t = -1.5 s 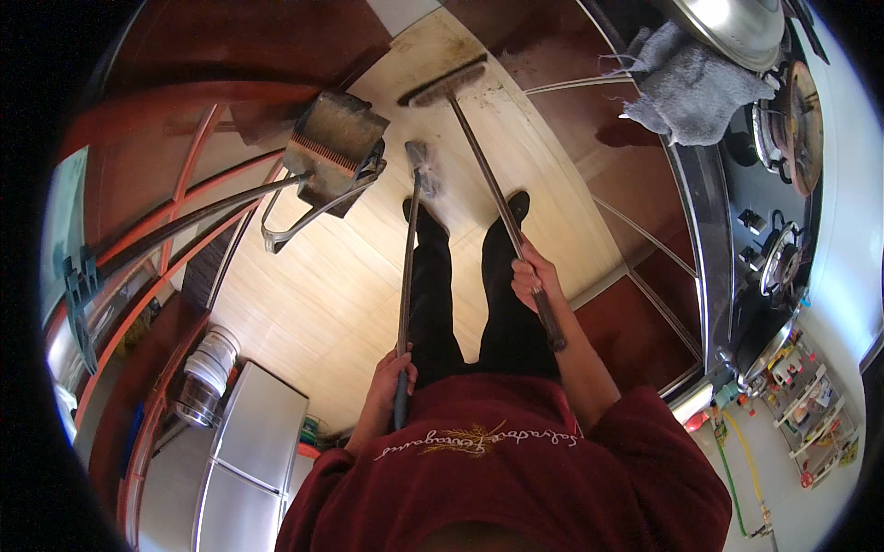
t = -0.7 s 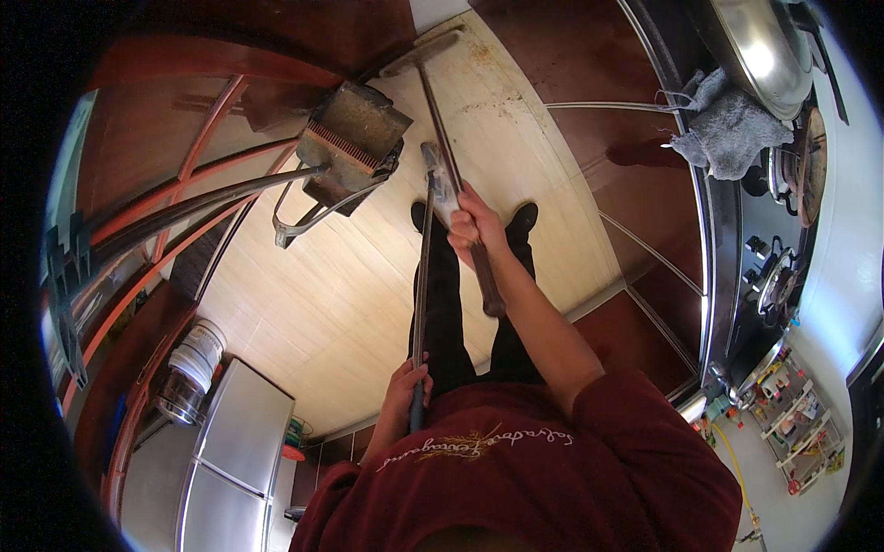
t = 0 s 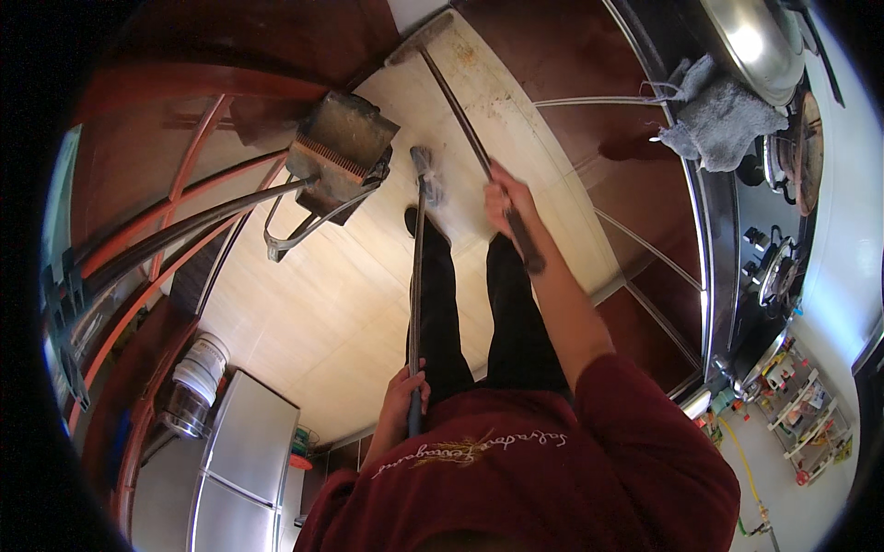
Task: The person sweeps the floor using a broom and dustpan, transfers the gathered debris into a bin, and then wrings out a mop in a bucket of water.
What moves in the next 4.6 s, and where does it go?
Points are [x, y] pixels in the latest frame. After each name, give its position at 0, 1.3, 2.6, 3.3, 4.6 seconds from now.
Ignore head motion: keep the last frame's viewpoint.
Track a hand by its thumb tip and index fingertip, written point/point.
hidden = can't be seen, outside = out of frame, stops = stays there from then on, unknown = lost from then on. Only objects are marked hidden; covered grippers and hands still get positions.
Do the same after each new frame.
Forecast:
broom with dark bristles and metal handle: [467, 131] [529, 205] [522, 208] [520, 198] [554, 228]
gray-handled mop with plastic-wrapped head: [417, 269] [412, 292] [358, 254] [422, 153] [201, 392]
left hand: [421, 373]/[426, 362] [411, 371]/[418, 361] [351, 385]/[359, 332] [393, 179]/[419, 184] unknown
right hand: [500, 174]/[492, 165] [576, 307]/[579, 279] [544, 290]/[551, 262] [544, 287]/[545, 253] [599, 311]/[593, 280]

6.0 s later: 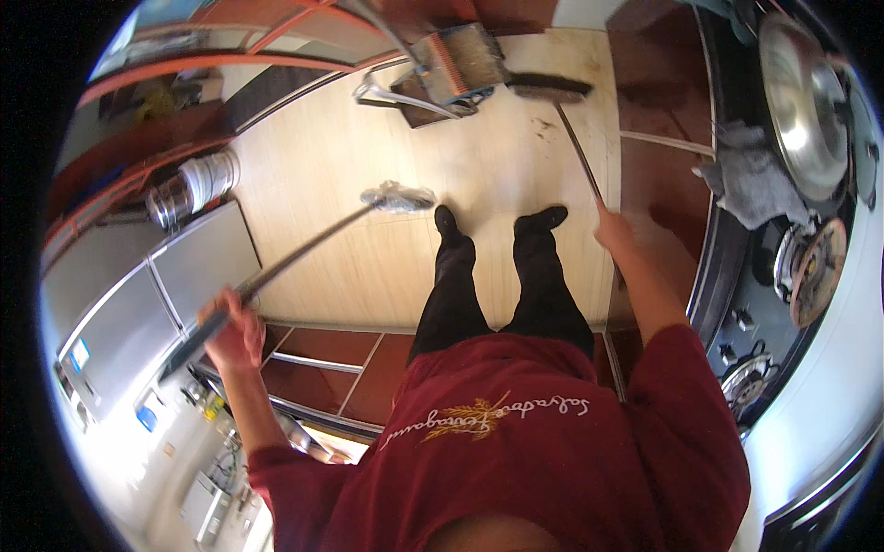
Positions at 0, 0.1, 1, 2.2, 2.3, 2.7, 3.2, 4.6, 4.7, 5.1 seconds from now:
broom with dark bristles and metal handle: [580, 159] [577, 173] [535, 161] [557, 187] [557, 186] [572, 174] [570, 242] [544, 243] [557, 249] [527, 254]
gray-handled mop with plastic-wrapped head: [293, 257] [270, 232] [299, 52] [319, 37] stops
long-handled dustpan with teal grip: [459, 63] [459, 63] [459, 63] [454, 62] [456, 62] [480, 63] [506, 159] [494, 144] [494, 145] [490, 151]
left hand: [207, 298]/[231, 310] [199, 257]/[218, 268] [258, 25]/[272, 19] outside outside/[399, 2] outside/[290, 31] [388, 118]/[399, 171] [473, 153]/[471, 173] [472, 169]/[467, 177] [468, 169]/[464, 187]
right hand: [606, 227]/[602, 196] [609, 253]/[605, 223] [527, 253]/[547, 231] [548, 263]/[563, 243] [545, 261]/[562, 241] [565, 240]/[574, 218] [554, 312]/[568, 290] [530, 336]/[545, 307] [535, 331]/[552, 308] [503, 315]/[519, 296]

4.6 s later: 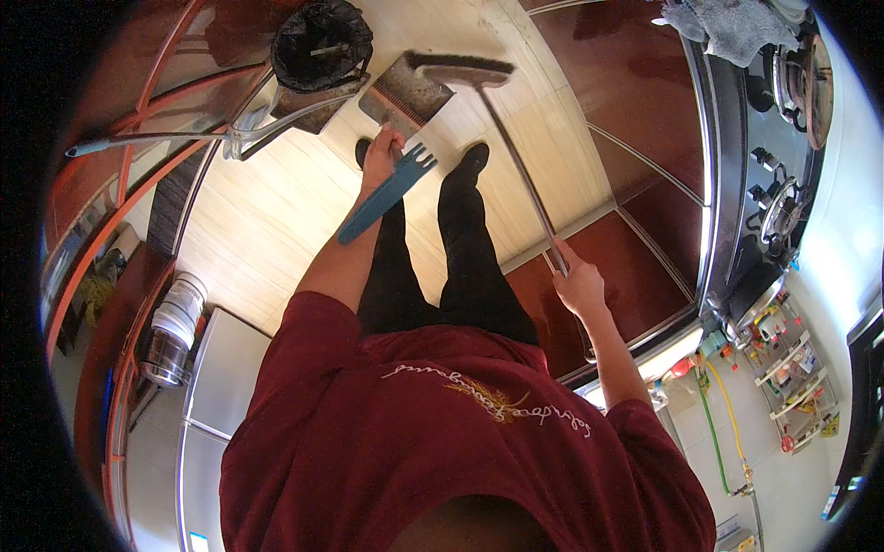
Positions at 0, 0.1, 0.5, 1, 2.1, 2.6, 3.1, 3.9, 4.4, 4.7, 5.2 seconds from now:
broom with dark bristles and metal handle: [522, 172] [539, 170] [509, 191] [542, 183] [500, 118] [518, 177] [490, 224] [497, 124] [505, 194] [515, 69] [470, 146]
long-handled dustpan with teal grip: [405, 97] [405, 97] [405, 106] [410, 111] [384, 141] [377, 142] [378, 143] [382, 155] [377, 157] [359, 169] [359, 172]
left hand: [389, 128]/[400, 148] [398, 144]/[400, 154] [395, 146]/[403, 165] [393, 155]/[403, 166] [361, 196]/[383, 201] [360, 189]/[376, 203] [370, 191]/[379, 208] [354, 222]/[380, 227] [347, 227]/[372, 234] [330, 249]/[357, 254] [334, 241]/[359, 245]
right hand: [563, 276]/[561, 238] [565, 268]/[568, 234] [522, 266]/[526, 237] [566, 260]/[565, 230] [538, 178]/[534, 141] [569, 262]/[561, 225] [524, 285]/[519, 253] [528, 175]/[522, 144] [564, 267]/[556, 233] [539, 107]/[535, 92] [511, 206]/[504, 172]

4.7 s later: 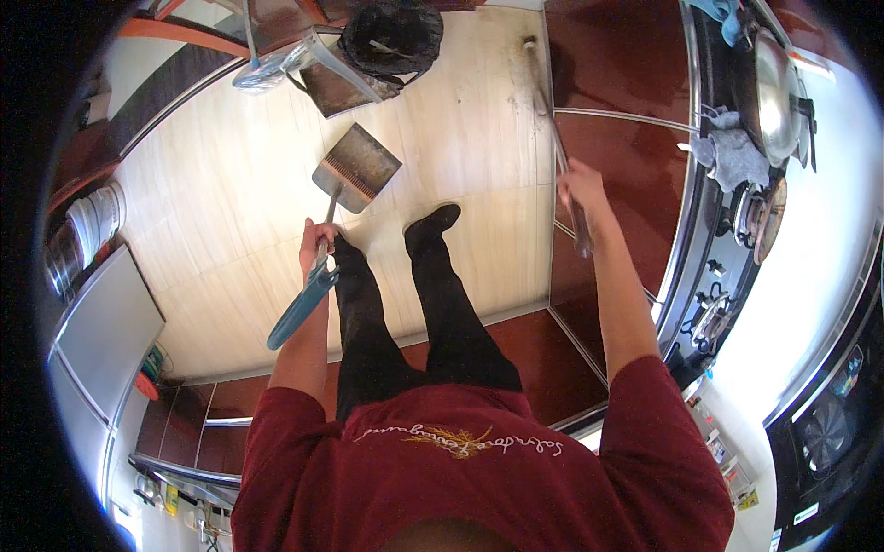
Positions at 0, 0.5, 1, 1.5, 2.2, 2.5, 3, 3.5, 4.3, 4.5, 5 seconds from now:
broom with dark bristles and metal handle: [557, 141] [485, 188] [463, 258] [451, 228] [413, 263] [382, 273] [397, 254] [319, 282] [278, 263] [272, 285] [389, 286]
long-handled dustpan with teal grip: [356, 167] [348, 171] [339, 180] [304, 189] [279, 215] [248, 226] [219, 239] [220, 236] [215, 246] [211, 250] [208, 279]
left hand: [306, 220]/[330, 240] [312, 215]/[333, 234] [296, 233]/[319, 252] [268, 231]/[290, 252] [227, 260]/[252, 279] [216, 268]/[235, 288] [204, 271]/[212, 288] [210, 260]/[224, 279] [212, 270]/[231, 279] [210, 283]/[228, 295] [179, 337]/[202, 351]
right hand: [562, 178]/[561, 166] [500, 256]/[503, 224] [520, 347]/[515, 314] [471, 290]/[476, 261] [467, 344]/[463, 308] [448, 360]/[445, 321] [431, 319]/[444, 288] [362, 340]/[363, 306] [308, 303]/[311, 267] [324, 350]/[322, 309] [459, 394]/[465, 345]

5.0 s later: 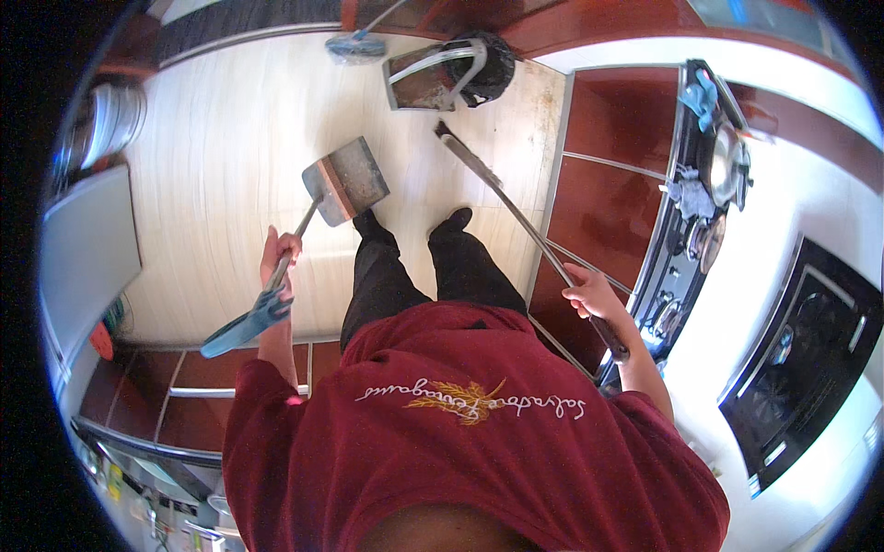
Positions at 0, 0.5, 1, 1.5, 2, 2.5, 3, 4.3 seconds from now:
broom with dark bristles and metal handle: [522, 224] [576, 231] [594, 222] [592, 222] [576, 223] [567, 210] stops
long-handled dustpan with teal grip: [345, 181] [545, 138] [589, 92] [562, 70] [528, 53] [522, 62] [511, 58] [585, 64]
left hand: [271, 231]/[292, 255] [474, 210]/[475, 217] [576, 153]/[553, 127] [548, 130]/[542, 119] [504, 149]/[499, 133] [459, 160]/[447, 168] [451, 152]/[438, 167] [474, 107]/[477, 90]
right hand: [567, 294]/[564, 268] [593, 276]/[588, 264] [612, 260]/[607, 249] [611, 262]/[606, 253] [604, 263]/[602, 252] [598, 254]/[596, 242] [598, 254]/[596, 242] [587, 250]/[582, 240]

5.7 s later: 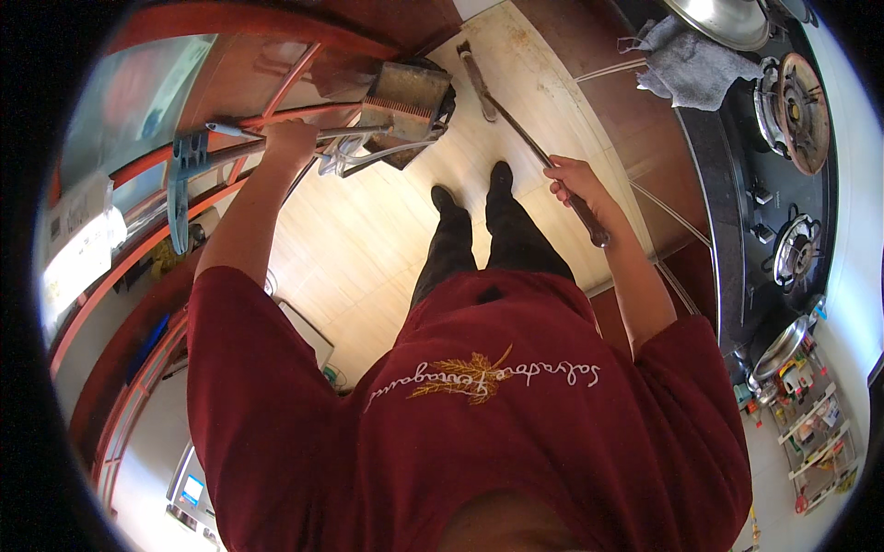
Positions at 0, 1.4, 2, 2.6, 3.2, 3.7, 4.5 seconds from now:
broom with dark bristles and metal handle: [525, 138] [486, 119] [442, 157] [434, 163] [470, 156] [495, 172] [488, 180]
long-handled dustpan with teal grip: [405, 103] [407, 92] [407, 92] [394, 115] [374, 127] [378, 162] [382, 171]
metal dustpan with loop handle: [391, 149] [380, 137] [362, 174] [301, 202] stops
trash bin with black liner: [437, 99] [426, 94] [386, 127] [348, 137] stops
left hand: [310, 140]/[308, 128] [364, 149]/[350, 142] [359, 195]/[345, 192] [344, 136]/[343, 139] [277, 160]/[290, 163] [303, 207]/[312, 214] [327, 231]/[329, 227]
right hand: [547, 172]/[551, 160] [510, 135]/[514, 129] [450, 180]/[457, 163] [438, 183]/[453, 165] [486, 190]/[502, 174] [517, 210]/[529, 195] [511, 216]/[523, 201]

